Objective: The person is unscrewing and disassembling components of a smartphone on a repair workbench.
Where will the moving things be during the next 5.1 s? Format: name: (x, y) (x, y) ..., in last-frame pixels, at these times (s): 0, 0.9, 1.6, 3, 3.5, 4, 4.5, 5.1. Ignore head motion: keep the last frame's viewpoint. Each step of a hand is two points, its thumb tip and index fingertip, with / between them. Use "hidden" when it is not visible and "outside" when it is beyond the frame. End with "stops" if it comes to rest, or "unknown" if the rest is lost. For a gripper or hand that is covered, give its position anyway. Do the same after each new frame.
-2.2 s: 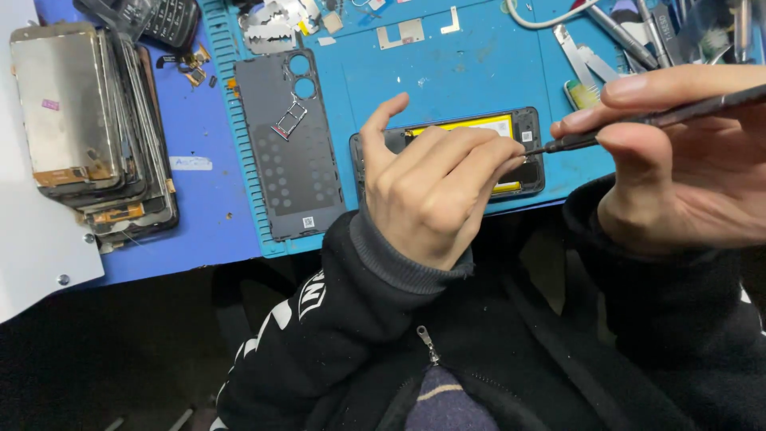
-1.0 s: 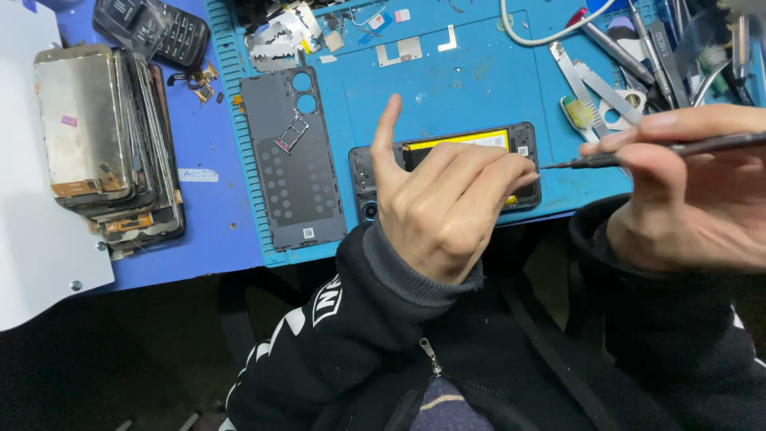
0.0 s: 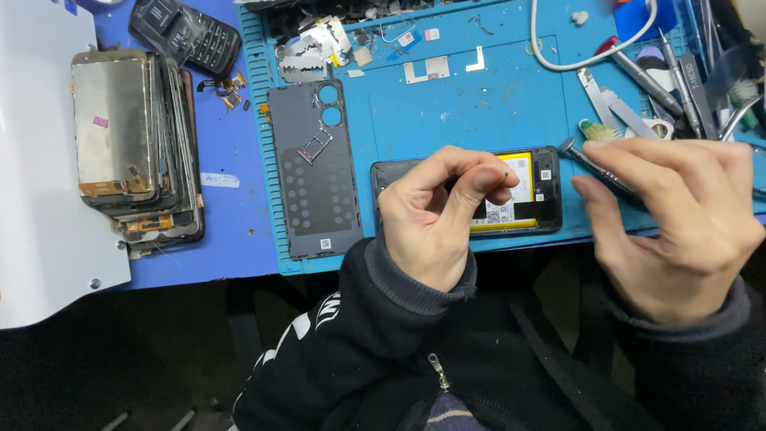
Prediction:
tiny dark phone component: (507, 175) (520, 176) (519, 182) (511, 188) (515, 196) (512, 185) (506, 180) (486, 162)
left hand: (489, 167)/(502, 180) (509, 175)/(514, 175) (506, 180)/(514, 180) (495, 180)/(507, 196) (501, 187)/(510, 203) (496, 177)/(511, 199) (498, 169)/(510, 194) (473, 152)/(486, 180)
right hand: (587, 177)/(597, 148) (568, 186)/(537, 166) (572, 193)/(539, 167) (637, 253)/(642, 261) (623, 303)/(619, 279) (640, 238)/(637, 220) (732, 148)/(736, 140) (733, 118)/(761, 98)

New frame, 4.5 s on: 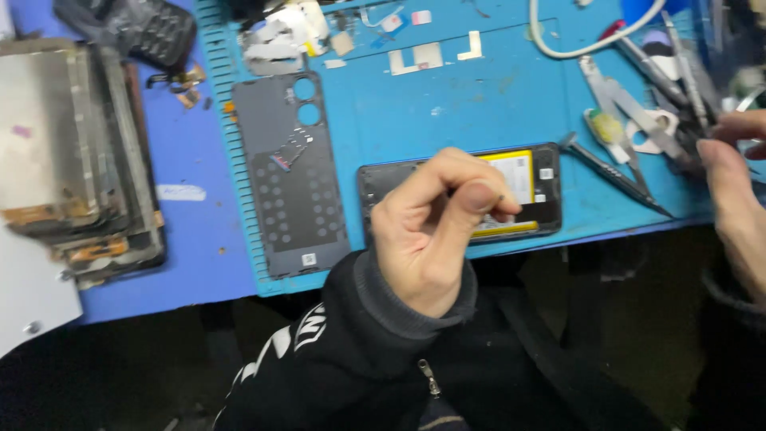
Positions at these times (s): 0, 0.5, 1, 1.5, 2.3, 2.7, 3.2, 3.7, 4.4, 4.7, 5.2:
tiny dark phone component: (499, 199) (476, 178) (485, 183) (484, 173) (489, 166) (487, 165) (491, 166) (491, 167) (477, 166) (469, 160) (467, 159)
black curved tweezers: (694, 97) (694, 97) (725, 104) (685, 169) (586, 160) (582, 156) (578, 154) (576, 155) (553, 167) (543, 173) (552, 166)
left hand: (492, 188)/(502, 212) (463, 169)/(475, 197) (471, 176)/(481, 200) (463, 164)/(482, 198) (470, 156)/(487, 181) (464, 153)/(485, 184) (471, 153)/(495, 180) (471, 152)/(493, 177) (459, 150)/(480, 182) (452, 149)/(472, 184) (447, 145)/(469, 187)
right hand: (712, 145)/(714, 135) (721, 118)/(751, 98) (732, 138)/(751, 122) (688, 166)/(658, 168) (576, 187)/(593, 168) (573, 180)/(594, 154) (569, 175)/(551, 179) (567, 177)/(585, 161) (536, 174)/(551, 168) (518, 173)/(528, 170) (528, 180)/(551, 166)

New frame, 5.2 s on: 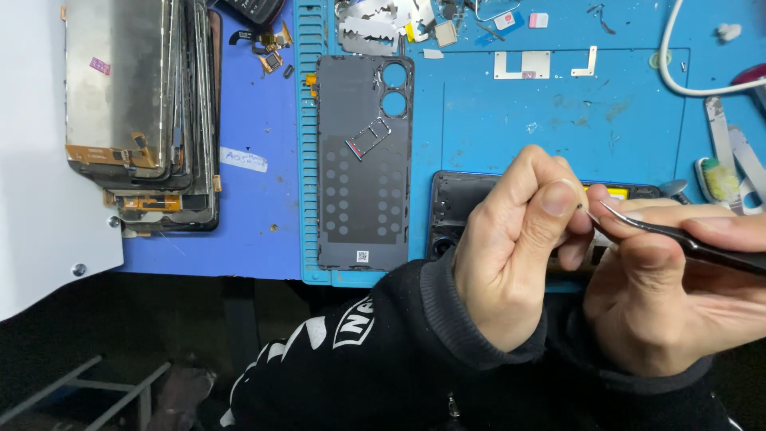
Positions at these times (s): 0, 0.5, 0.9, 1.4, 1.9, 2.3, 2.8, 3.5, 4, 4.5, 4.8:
black curved tweezers: (697, 248) (699, 246) (708, 233) (692, 257) (673, 266) (684, 258) (680, 256) (673, 273) (690, 263) (692, 271) outside
right hand: (646, 246)/(669, 228) (637, 225)/(657, 217) (662, 228)/(690, 218) (636, 231)/(636, 221) (618, 235)/(603, 223) (630, 235)/(613, 219) (632, 239)/(611, 219) (619, 243)/(591, 224) (636, 246)/(631, 230) (643, 251)/(667, 229) outside

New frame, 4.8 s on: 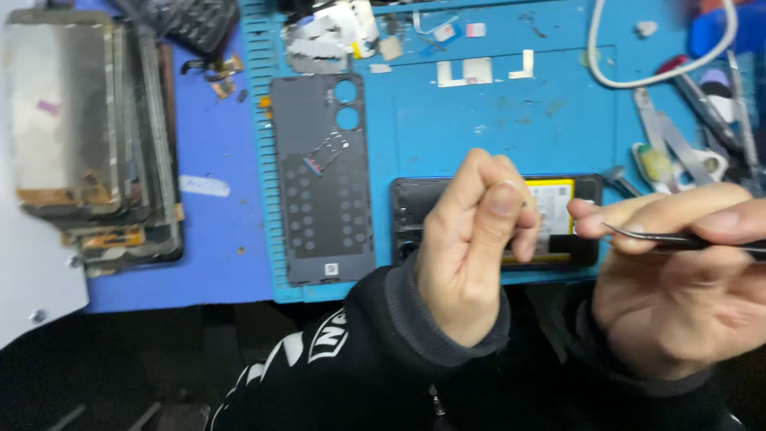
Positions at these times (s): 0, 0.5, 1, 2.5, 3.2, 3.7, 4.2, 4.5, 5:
tiny dark phone component: (525, 205) hidden hidden hidden hidden hidden hidden hidden (603, 216)
black curved tweezers: (694, 242) outside outside outside outside outside outside outside hidden
silver straight tweezers: (691, 162) (691, 162) (731, 144) (765, 170) (715, 192) (689, 365) (647, 313) (667, 285) (715, 217)
left hand: (513, 188)/(521, 229) (545, 186)/(551, 210) (581, 194)/(576, 206) (592, 212)/(590, 213) (584, 189)/(577, 202) (599, 191)/(581, 206) (597, 195)/(581, 205) (587, 194)/(578, 205) (590, 207)/(586, 215)
right hand: (719, 258)/(705, 215) outside outside outside (722, 186)/(763, 168) (689, 275)/(708, 266) (673, 286)/(701, 269) (742, 262)/(756, 215) (764, 207)/outside

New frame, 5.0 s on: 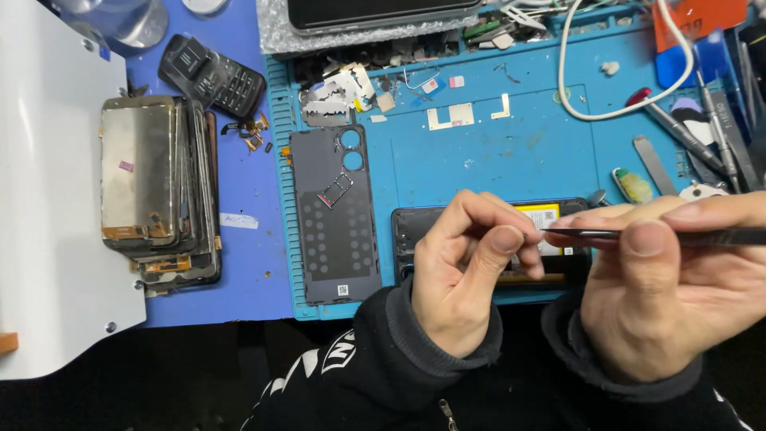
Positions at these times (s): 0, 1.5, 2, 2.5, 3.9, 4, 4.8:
silver straight tweezers: (682, 237) (622, 252) (623, 253) (635, 263) (610, 274) (612, 278) (633, 285)
right hand: (646, 225)/(668, 224) (650, 268)/(612, 268) (641, 263)/(608, 262) (640, 269)/(620, 262) (583, 243)/(538, 282) (584, 245)/(541, 282) (603, 260)/(615, 317)

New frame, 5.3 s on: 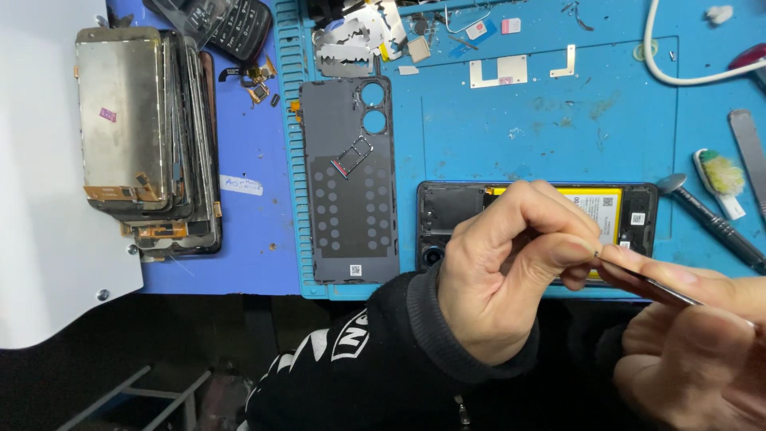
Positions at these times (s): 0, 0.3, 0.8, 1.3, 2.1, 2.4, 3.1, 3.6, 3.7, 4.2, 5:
tiny dark phone component: (596, 254) (601, 257) (601, 255) (597, 252) (583, 244) (585, 241) (581, 238) (577, 236) (577, 235) (581, 239) (584, 238)
silver straight tweezers: (685, 298) (691, 298) (691, 296) (682, 296) hidden hidden (646, 304) (654, 300) (655, 298) (664, 298) (666, 294)
left hand: (579, 239)/(573, 255) (583, 242)/(577, 259) (586, 241)/(575, 259) (580, 237)/(569, 260) (570, 229)/(568, 248) (570, 226)/(562, 251) (565, 226)/(564, 246) (556, 225)/(556, 254) (554, 222)/(556, 251) (560, 223)/(560, 253) (564, 223)/(561, 252)
right hand: (657, 276)/(609, 308) (660, 269)/(605, 303) (652, 266)/(710, 323) (667, 272)/(593, 268) unknown

